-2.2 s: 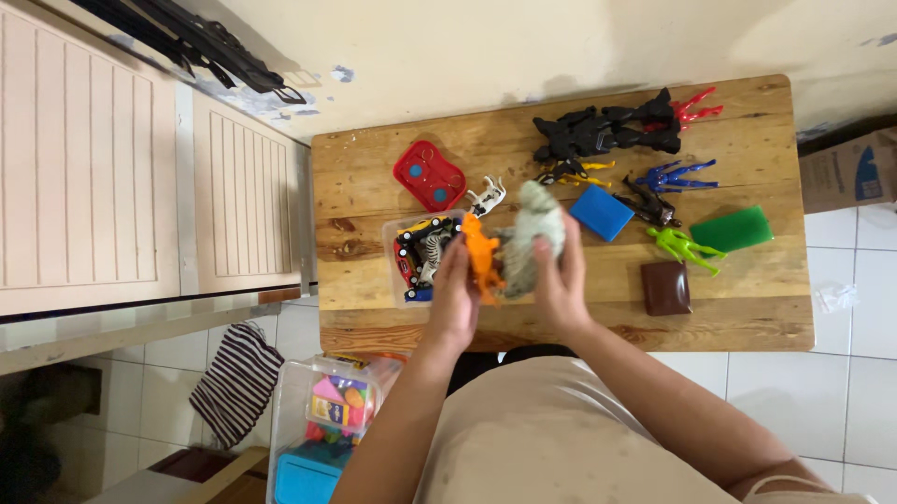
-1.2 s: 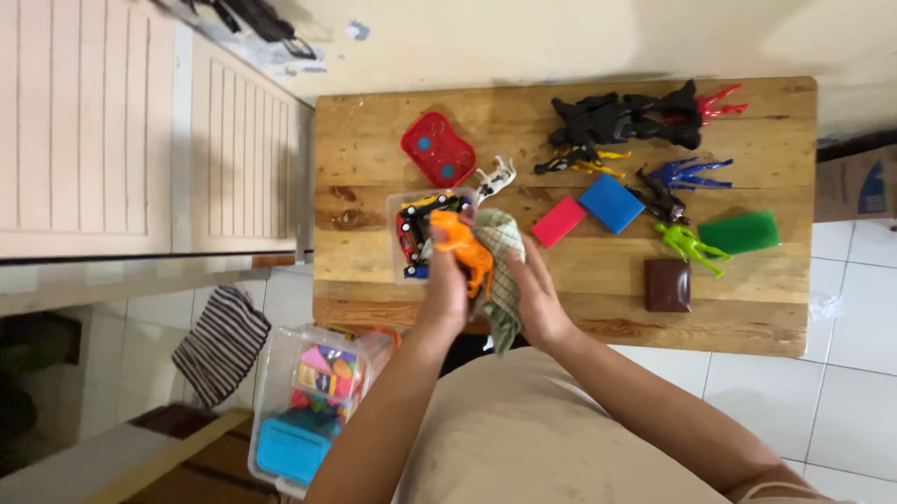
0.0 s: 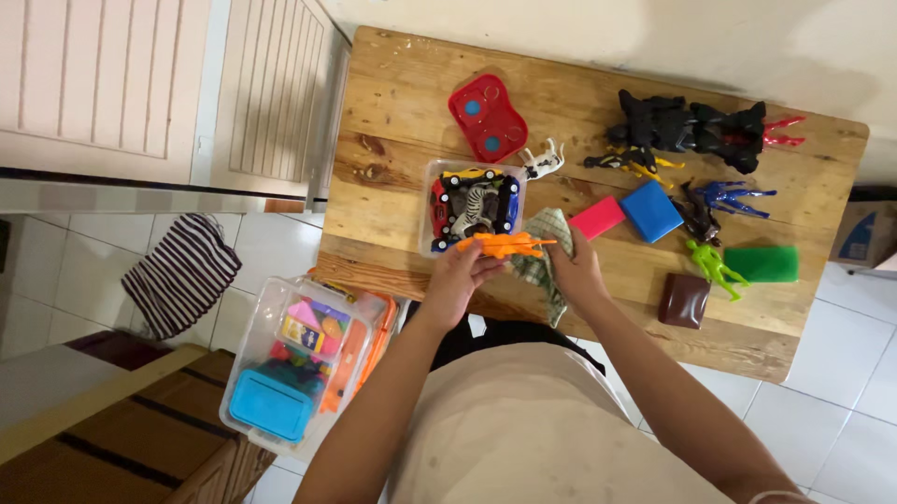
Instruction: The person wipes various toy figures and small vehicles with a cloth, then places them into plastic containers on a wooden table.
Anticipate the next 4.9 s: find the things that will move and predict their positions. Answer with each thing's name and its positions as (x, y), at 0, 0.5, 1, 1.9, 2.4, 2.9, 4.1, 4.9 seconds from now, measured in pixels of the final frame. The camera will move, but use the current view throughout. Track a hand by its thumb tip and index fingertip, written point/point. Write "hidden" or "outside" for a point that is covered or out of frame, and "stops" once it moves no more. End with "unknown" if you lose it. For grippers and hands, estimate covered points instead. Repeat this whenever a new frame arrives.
orange toy tiger: (505, 245) (481, 238) (479, 228) (464, 203) (467, 216) stops
green checked cloth: (547, 255) (582, 275) (582, 275) (582, 275) (582, 275) (582, 275) (563, 262) (584, 265)
black and white toy cow: (542, 162) (542, 162) (542, 162) (542, 162) (542, 162) (546, 221) (531, 282) (558, 309)
left hand: (475, 243)/(493, 242) (468, 258)/(461, 240) (466, 257)/(456, 234) (478, 275)/(461, 238) (486, 265)/(467, 230) (506, 254)/(493, 226) (511, 261)/(535, 258) (567, 316)/(544, 307)
right hand: (546, 236)/(551, 223) (533, 246)/(532, 225) (485, 224)/(501, 201) (477, 249)/(469, 217) (551, 197)/(532, 158) (538, 243)/(551, 209) (556, 260)/(559, 244) (604, 231)/(590, 224)

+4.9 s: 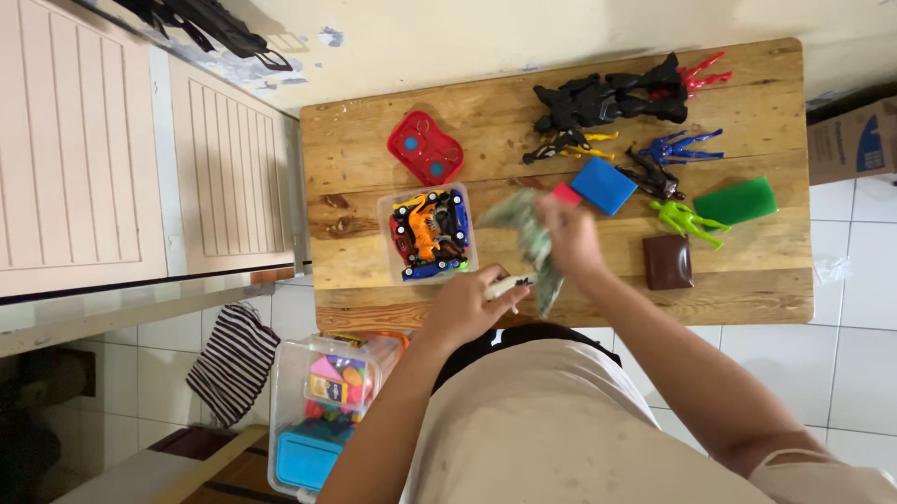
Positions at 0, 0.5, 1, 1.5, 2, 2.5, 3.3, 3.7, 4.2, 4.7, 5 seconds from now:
green checked cloth: (531, 241) (552, 215) (535, 206) (520, 220) (558, 188) (491, 225) (562, 233) stops
black and white toy cow: (506, 287) (510, 253) (493, 233) (484, 244) (493, 236) (451, 219) (483, 261) (456, 217) (451, 223) (456, 223) (457, 233)
left hand: (522, 292)/(506, 290) (514, 264)/(510, 265) (489, 237)/(496, 226) (469, 234)/(493, 220) (483, 231)/(496, 241) (460, 227)/(467, 211) (478, 278)/(467, 253) (445, 266)/(420, 238) (455, 276)/(428, 249) (459, 279)/(434, 252) (418, 269)/(385, 257)
right hand: (542, 204)/(532, 201) (574, 188)/(555, 183) (540, 208)/(539, 194) (534, 233)/(541, 195) (567, 205)/(568, 178) (525, 264)/(504, 242) (499, 258)/(495, 242) (465, 221)/(485, 221) (461, 254)/(455, 235) (462, 254)/(452, 231) (487, 262)/(498, 227)

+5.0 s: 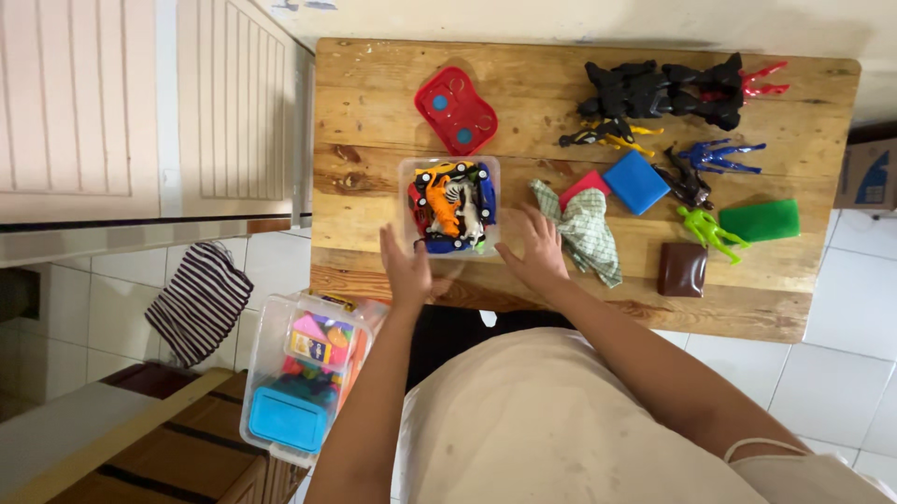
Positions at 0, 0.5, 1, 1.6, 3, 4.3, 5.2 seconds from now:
orange toy tiger: (442, 206) (486, 199) (561, 194) (535, 206) (483, 217) stops
black and white toy cow: (471, 213) (512, 208) (584, 207) (563, 218) hidden hidden hidden
small clear container of toys: (451, 206) (493, 201) (571, 195) (543, 211) (488, 217) stops
clear square lid: hidden hidden (470, 204) (435, 234) (499, 221) (494, 220) (502, 220)
left hand: (421, 244)/(388, 226) (449, 246)/(447, 234) (486, 262)/(474, 235) (404, 257)/(384, 251) (456, 250)/(442, 205) (464, 230)/(475, 175) (465, 276)/(471, 180)
right hand: (498, 247)/(515, 213) (536, 245)/(538, 223) (606, 254)/(605, 229) (581, 259)/(584, 239) (540, 238)/(556, 215) (521, 231)/(502, 186) (524, 204)/(517, 166)

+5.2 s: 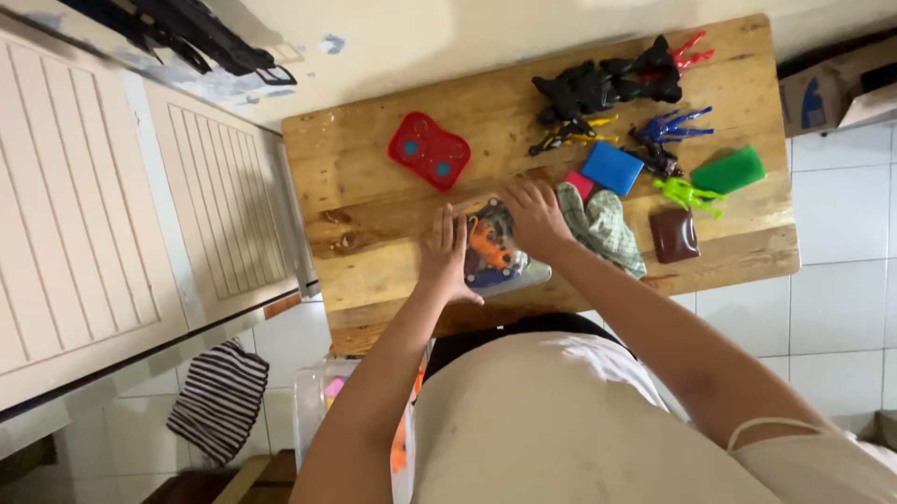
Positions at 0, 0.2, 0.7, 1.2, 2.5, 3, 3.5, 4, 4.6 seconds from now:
clear square lid: (499, 245) (499, 249) (497, 253) (498, 254) (481, 241) (485, 237) (494, 244) (507, 244) (501, 246)
left hand: (480, 307)/(460, 216) (482, 309)/(465, 220) (477, 312)/(471, 225) (478, 314)/(470, 222) (485, 304)/(456, 218) (496, 307)/(461, 225) (502, 311)/(454, 248) (462, 301)/(445, 284) (475, 286)/(469, 275)
right hand: (515, 225)/(499, 192) (507, 211)/(497, 194) (502, 210)/(498, 198) (501, 208)/(500, 197) (484, 264)/(492, 219) (491, 269)/(495, 222) (498, 271)/(506, 222) (513, 270)/(517, 221) (522, 261)/(520, 216)

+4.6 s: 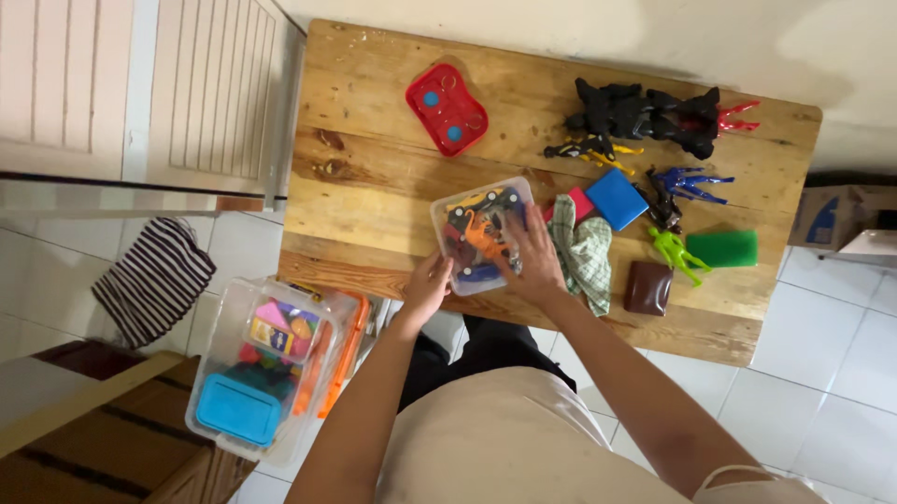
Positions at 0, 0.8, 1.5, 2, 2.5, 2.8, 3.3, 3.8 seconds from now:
orange toy tiger: (484, 237) (318, 330) (294, 334) (324, 342) (298, 350) (351, 307) (457, 182) (466, 121)
black and white toy cow: hidden (312, 330) (277, 324) (310, 331) (281, 343) (332, 305) (460, 189) (483, 127)
small clear container of toys: (486, 235) (294, 335) (271, 335) (303, 341) (278, 354) (330, 314) (450, 184) (467, 121)
clear square lid: (486, 234) (312, 329) (284, 331) (314, 338) (290, 349) (342, 309) (456, 181) (470, 119)
large clear storage bin: (262, 367) (262, 367) (304, 371) (331, 375) (301, 390) (335, 342) (424, 204) (424, 139)
left hand: (448, 263)/(448, 250) (285, 397)/(290, 386) (263, 455)/(249, 458) (273, 462)/(253, 488) (194, 492)/outside (188, 425)/(173, 431) (302, 215)/(275, 209) (334, 125)/(290, 98)
right hand: (498, 255)/(514, 212) (369, 322)/(372, 312) (342, 332)/(338, 291) (358, 313)/(360, 286) (354, 320)/(360, 300) (421, 297)/(426, 271) (497, 224)/(546, 180) (529, 168)/(552, 147)

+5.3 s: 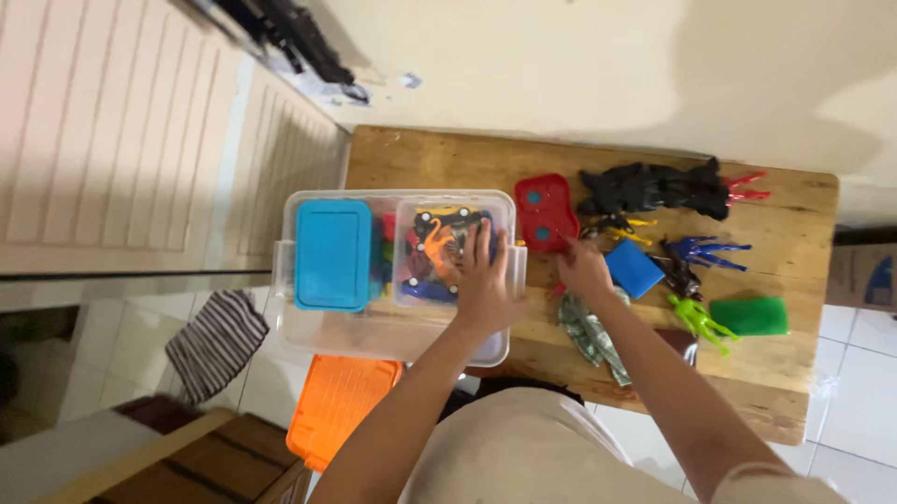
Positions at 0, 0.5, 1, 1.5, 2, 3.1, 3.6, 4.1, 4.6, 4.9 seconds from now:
orange toy tiger: (437, 251) (486, 188) (493, 202) stops
small clear container of toys: (446, 253) (496, 193) (502, 206) stops
clear square lid: (446, 252) (497, 190) (502, 202) stops
large clear storage bin: (399, 273) (443, 202) (476, 194) stops
red toy tray with blue dots: (547, 213) (581, 233) (581, 233) hidden hidden hidden hidden hidden hidden hidden
large orange lid: (341, 409) (341, 409) (341, 409) (341, 409) (341, 409) (316, 483) (335, 474) (478, 322) (817, 316) outside
left hand: (530, 301)/(501, 232) (575, 246)/(559, 174) (495, 305)/(490, 271) (383, 437)/(372, 421) outside outside outside (436, 436)/(364, 408) (488, 312)/(448, 303) (489, 257)/(478, 258)
right hand: (559, 258)/(566, 238) (571, 288)/(568, 270) (534, 292)/(539, 268) (434, 404)/(432, 393) (396, 451)/(401, 444) (375, 478)/(368, 460) outside/(415, 475) (619, 386)/(620, 357) outside outside

